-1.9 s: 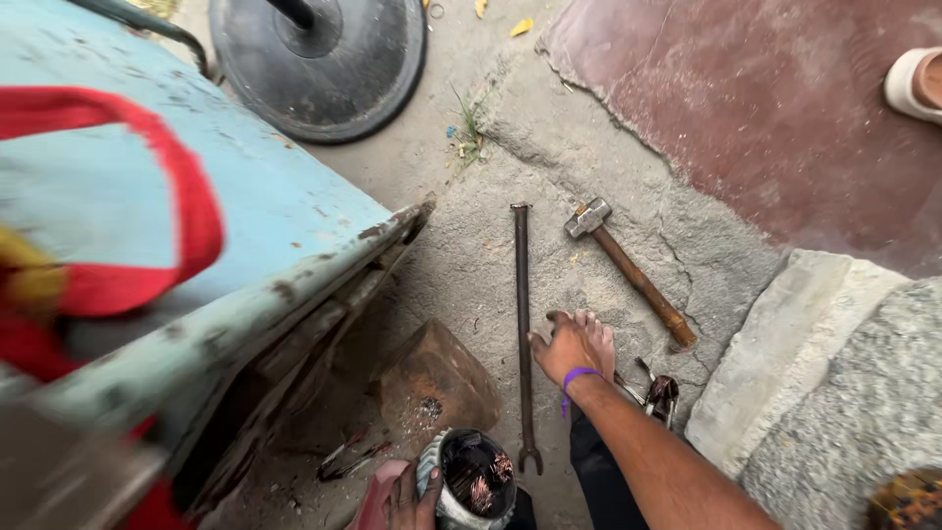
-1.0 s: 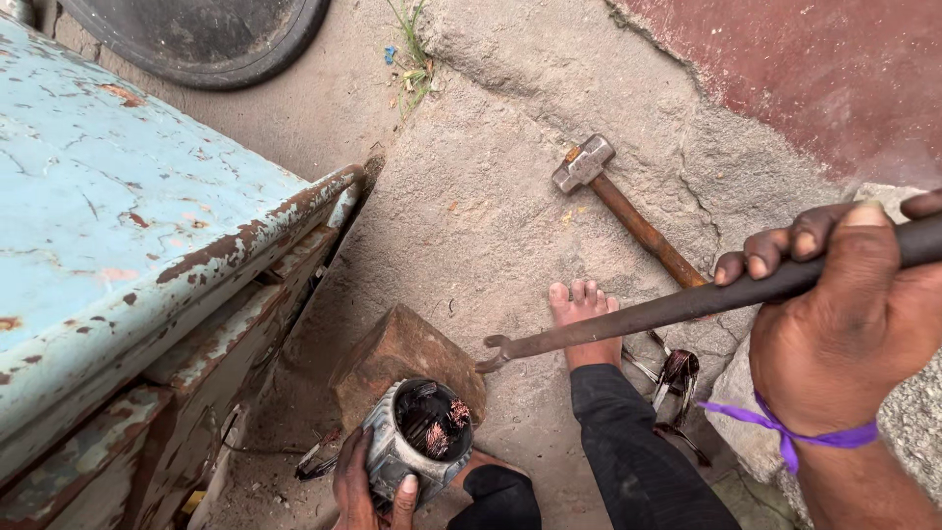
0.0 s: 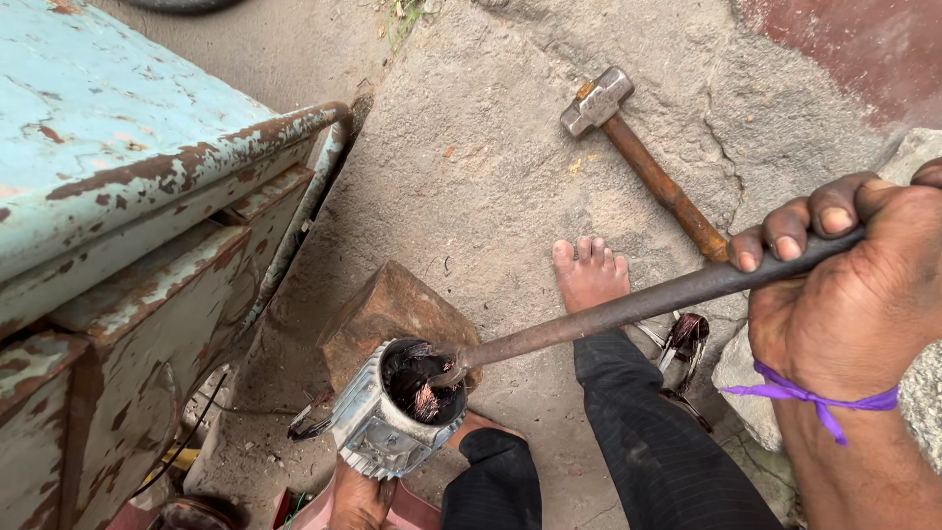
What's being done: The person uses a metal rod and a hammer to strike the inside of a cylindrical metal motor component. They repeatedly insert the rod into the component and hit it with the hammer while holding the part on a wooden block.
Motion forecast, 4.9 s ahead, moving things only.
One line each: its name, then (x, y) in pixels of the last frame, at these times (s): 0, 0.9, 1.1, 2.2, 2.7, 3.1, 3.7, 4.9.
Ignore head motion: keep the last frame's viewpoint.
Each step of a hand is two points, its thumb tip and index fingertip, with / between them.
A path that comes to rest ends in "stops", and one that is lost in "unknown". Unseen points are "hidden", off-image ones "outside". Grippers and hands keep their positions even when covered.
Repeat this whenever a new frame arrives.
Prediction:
long metal rod with forked tip: (706, 284) (662, 299) (643, 290) (600, 255) (598, 304) (604, 276) (601, 273) (577, 285)
finned cylindrical motor housing: (400, 406) (409, 397) (412, 396) (419, 396) (423, 398) (424, 400) (423, 404) (416, 405)
left hand: (377, 422)/(377, 409) (382, 424)/(375, 412) (382, 430)/(380, 413) (391, 441)/(385, 421) (394, 435)/(387, 414) (397, 439)/(392, 417) (389, 437)/(389, 418) (393, 455)/(382, 427)
right hand: (895, 199)/(869, 215) (731, 223)/(754, 221) (677, 226)/(708, 225) (593, 204)/(626, 202) (643, 239)/(660, 239) (646, 213)/(652, 225) (649, 200)/(653, 205) (592, 235)/(606, 247)

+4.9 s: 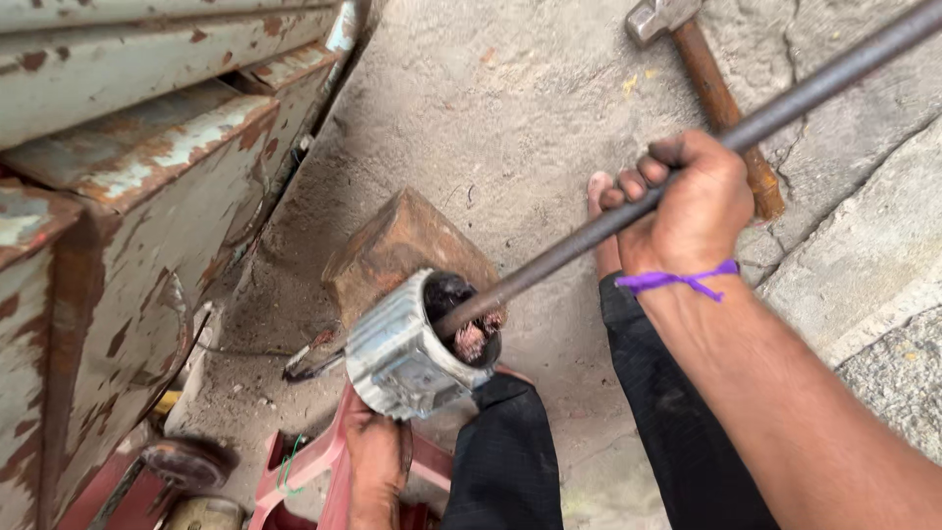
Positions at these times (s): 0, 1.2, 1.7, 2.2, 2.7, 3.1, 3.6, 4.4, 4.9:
long metal rod with forked tip: (640, 206) (629, 190) (695, 180) (713, 201) (665, 141) (654, 127) (643, 132) (603, 135) (602, 150)
hammer with wooden handle: (712, 96) (712, 96) (712, 96) (681, 120) outside outside outside hidden hidden
left hand: (400, 394)/(387, 366) (638, 291)/(585, 166) (832, 161)/(728, 204) (840, 219)/(765, 232) (721, 135)/(668, 165) (680, 143)/(644, 171) (669, 148)/(638, 170) (648, 143)/(619, 163) (648, 159)/(616, 181)
right hand: (663, 149)/(679, 163) (587, 174)/(588, 194) (617, 220)/(605, 201) (664, 171)/(688, 138) (935, 232)/(912, 228) outside (624, 210)/(615, 175) (604, 185)/(598, 156) (594, 189)/(592, 179)

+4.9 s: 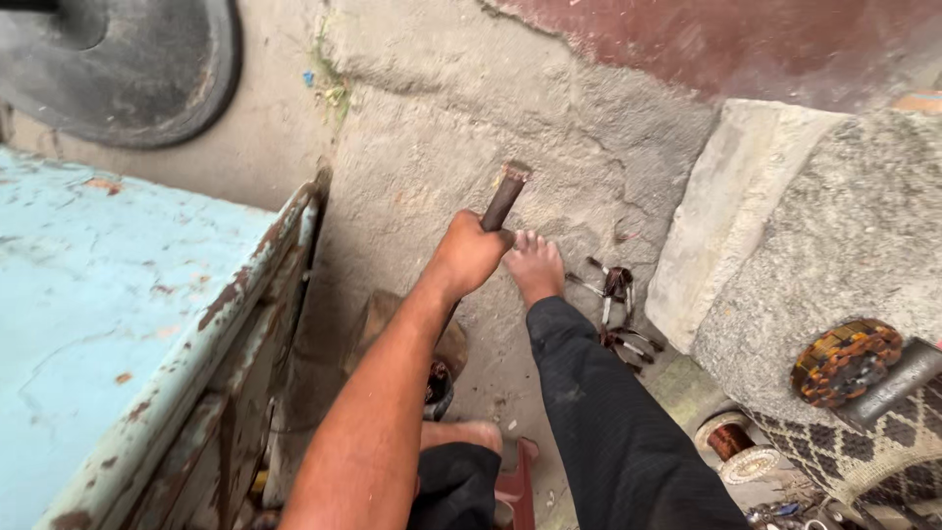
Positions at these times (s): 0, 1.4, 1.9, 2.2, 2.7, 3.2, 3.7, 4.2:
long metal rod with forked tip: (480, 238) (462, 260) (452, 272) (456, 265) (457, 270) (446, 271) (449, 268) (457, 270)
hammer with wooden handle: hidden (725, 151) (690, 172) (857, 146) (818, 112) hidden hidden hidden
left hand: (508, 237)/(496, 253) (493, 253)/(478, 267) (484, 264)/(474, 275) (482, 264)/(470, 278) (484, 266)/(472, 281) (475, 266)/(461, 282) (477, 263)/(465, 279) (487, 265)/(473, 277)
right hand: (504, 248)/(503, 239) (505, 240)/(489, 221) (506, 245)/(489, 228) (513, 247)/(487, 219) (511, 245)/(492, 225) (504, 242)/(485, 217) (502, 237)/(488, 223) (502, 236)/(483, 213)

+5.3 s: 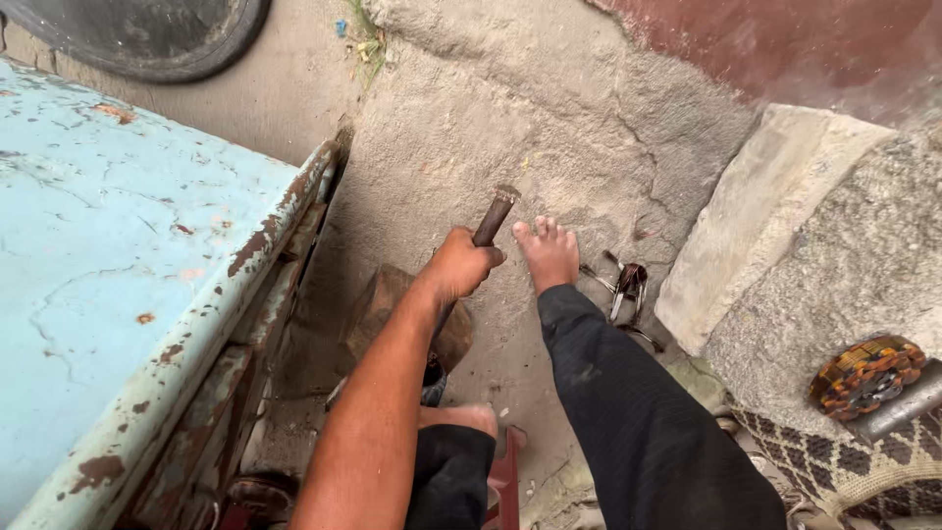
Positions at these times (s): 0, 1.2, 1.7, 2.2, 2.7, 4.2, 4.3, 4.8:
long metal rod with forked tip: (471, 255) (465, 264) (462, 269) (461, 277) (463, 324) (468, 238) (463, 261) (415, 323)
hammer with wooden handle: hidden (666, 177) (651, 194) (737, 74) (640, 188) (571, 210) stops
finned cylindrical motor housing: (433, 380) (433, 380) (433, 380) (433, 380) (433, 380) (401, 381) (401, 387) (431, 456)
left hand: (503, 253)/(489, 267) (493, 269)/(481, 280) (486, 274)/(474, 285) (488, 281)/(474, 290) (485, 327)/(479, 328) (444, 392)/(358, 354) (442, 401)/(354, 371) (450, 418)/(392, 381)
right hand: (521, 224)/(508, 197) (586, 251)/(574, 235) (615, 176)/(622, 208) (683, 106)/(690, 115) (645, 209)/(654, 184) (448, 136)/(472, 134) (438, 167)/(464, 153) (535, 367)/(547, 320)

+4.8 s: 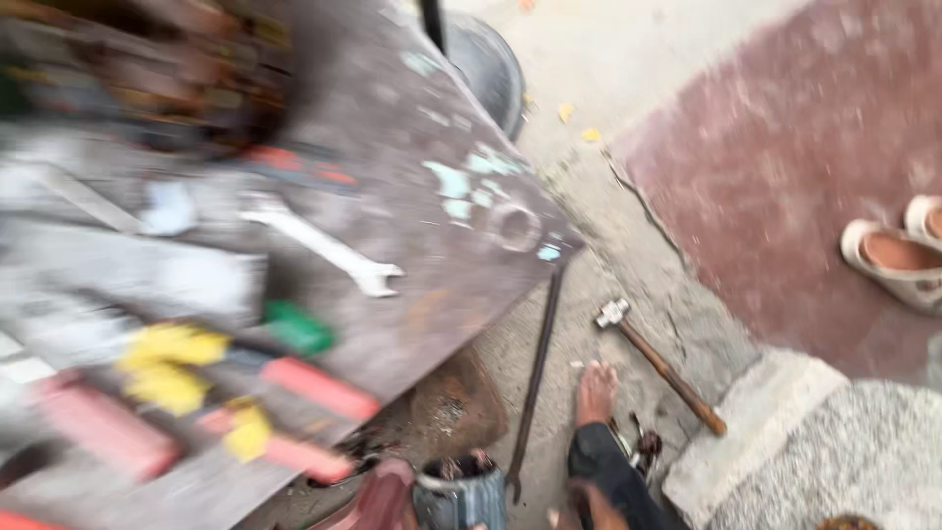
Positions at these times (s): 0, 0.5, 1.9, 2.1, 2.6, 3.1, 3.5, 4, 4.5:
finned cylindrical motor housing: (461, 498) hidden outside hidden hidden outside outside hidden hidden
red-handled screwdriver: (81, 405) (81, 405) (134, 317) (4, 525) outside hidden hidden hidden outside
left hand: (469, 492)/(425, 442) outside outside outside outside outside outside outside outside
right hand: (563, 472)/(582, 439) (244, 458)/(247, 444) (314, 311)/(303, 238) (260, 419)/(281, 351) outside outside outside outside outside

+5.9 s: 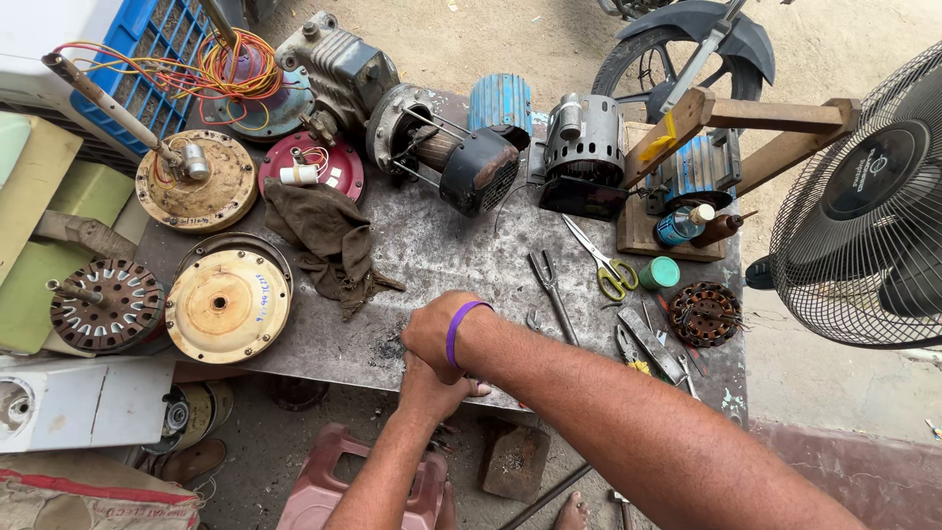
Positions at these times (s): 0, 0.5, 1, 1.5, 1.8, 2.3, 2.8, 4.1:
finned cylindrical motor housing: (453, 380) (457, 351) (449, 350) (458, 366) (549, 523) outside outside outside
red-handled screwdriver: hidden hidden (607, 398) (620, 363) stops
left hand: (488, 396)/(466, 352) (492, 395)/(449, 323) (460, 362)/(442, 350) (470, 384)/(444, 363) outside/(515, 525) outside outside outside
right hand: (461, 362)/(445, 354) (487, 355)/(483, 342) (593, 413)/(603, 393) (560, 468)/(574, 440) (606, 516)/(542, 513) outside outside outside

